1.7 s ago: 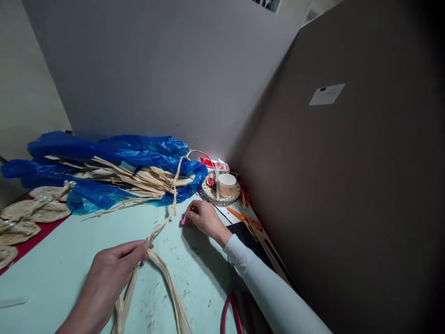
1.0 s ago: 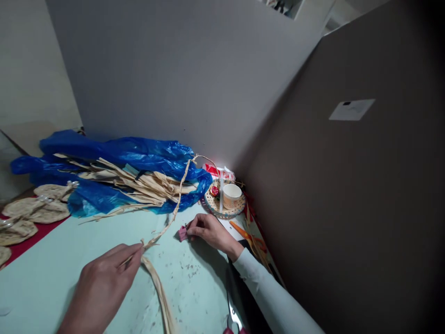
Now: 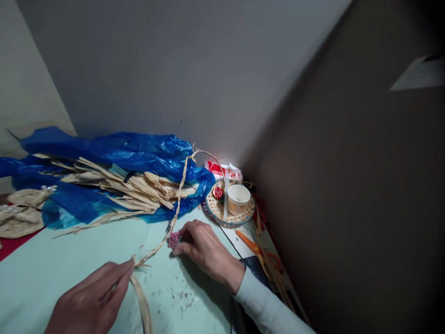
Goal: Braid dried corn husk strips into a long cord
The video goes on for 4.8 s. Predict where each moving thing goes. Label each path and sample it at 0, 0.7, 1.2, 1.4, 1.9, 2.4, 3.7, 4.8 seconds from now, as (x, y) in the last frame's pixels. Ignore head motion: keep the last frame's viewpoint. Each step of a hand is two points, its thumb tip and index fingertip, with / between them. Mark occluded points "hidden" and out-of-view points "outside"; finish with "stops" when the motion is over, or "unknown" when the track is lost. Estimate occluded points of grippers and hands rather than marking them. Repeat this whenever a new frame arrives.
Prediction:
braided corn husk cord: hidden (160, 239) (165, 238) (165, 241) (170, 248) (170, 259) (169, 258) (171, 261)
right hand: (171, 252)/(181, 243) (175, 249)/(191, 236) (175, 247)/(194, 237) (174, 247)/(194, 237) (185, 244)/(191, 236) (165, 277)/(169, 275) (170, 269)/(160, 273) (167, 273)/(162, 280)

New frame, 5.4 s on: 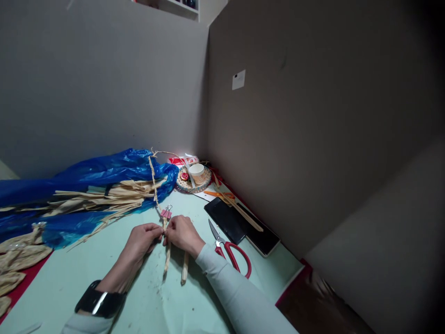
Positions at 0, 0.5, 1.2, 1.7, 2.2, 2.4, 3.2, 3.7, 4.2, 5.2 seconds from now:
left hand: (167, 225)/(162, 235) (168, 222)/(165, 231) (165, 228)/(159, 236) (165, 230)/(160, 238) (158, 232)/(161, 242) (161, 237)/(165, 242) (164, 229)/(163, 234) (167, 229)/(163, 236) (165, 230)/(164, 237) (165, 232)/(164, 233)
right hand: (168, 233)/(165, 237) (172, 231)/(170, 229) (169, 227)/(169, 231) (165, 228)/(164, 236) (170, 233)/(164, 234) (170, 232)/(163, 235) (165, 232)/(163, 238) (172, 232)/(169, 237) (162, 250)/(158, 245) (170, 231)/(163, 234)

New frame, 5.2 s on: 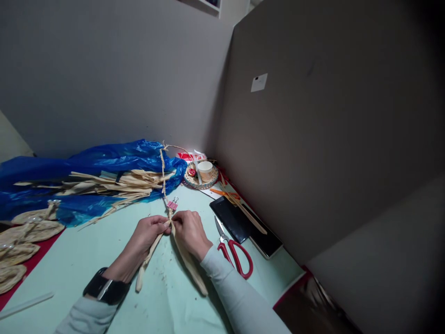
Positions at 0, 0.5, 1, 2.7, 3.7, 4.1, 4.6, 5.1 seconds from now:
right hand: (176, 223)/(169, 224) (177, 221)/(176, 216) (177, 226)/(173, 221) unknown

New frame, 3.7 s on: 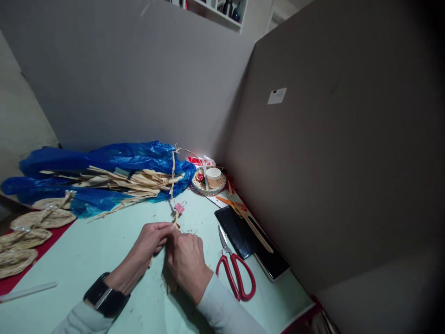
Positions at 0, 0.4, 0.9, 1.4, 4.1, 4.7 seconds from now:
left hand: (178, 228)/(176, 234) (177, 233)/(177, 230) (179, 231)/(179, 234) (174, 232)/(176, 237) (175, 258)/(183, 258) (182, 230)/(176, 239)
right hand: (175, 244)/(170, 239) (178, 227)/(173, 240) (180, 229)/(172, 234) (181, 231)/(175, 234) unknown

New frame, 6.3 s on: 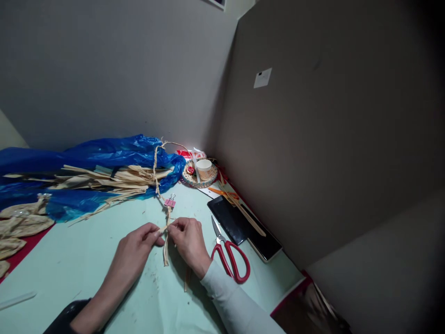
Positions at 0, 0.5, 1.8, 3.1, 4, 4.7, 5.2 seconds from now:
single corn husk strip: (248, 216) (248, 216) (248, 216) (248, 216) (248, 216) (237, 196) (217, 214)
left hand: (165, 232)/(163, 240) (167, 246)/(170, 255) (167, 230)/(162, 241) (168, 244)/(169, 256) (173, 231)/(164, 238) (162, 231)/(158, 235) unknown
right hand: (171, 229)/(164, 235) (169, 233)/(161, 239) (164, 242)/(162, 249) (168, 233)/(168, 244) (173, 242)/(170, 238) (245, 203)/(239, 204) (209, 207)/(208, 208)

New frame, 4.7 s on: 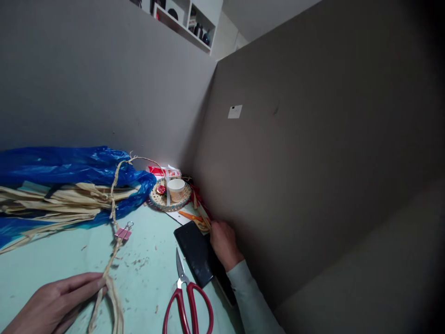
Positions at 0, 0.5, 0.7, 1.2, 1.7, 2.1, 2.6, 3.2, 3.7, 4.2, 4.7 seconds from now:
single corn husk strip: (207, 223) (177, 251) (142, 259) (121, 272) (114, 279) (118, 300) (112, 301) (107, 304) (111, 307) (109, 309) (110, 311)
right hand: (215, 230)/(210, 231) (170, 241)/(170, 242) (138, 260)/(136, 258) (120, 275)/(122, 295) (119, 281)/(126, 298) (113, 290)/(120, 301) (113, 289)/(120, 289) (107, 296)/(117, 294) (125, 281)/(128, 277) (124, 285)/(125, 273) (128, 281)/(115, 285)

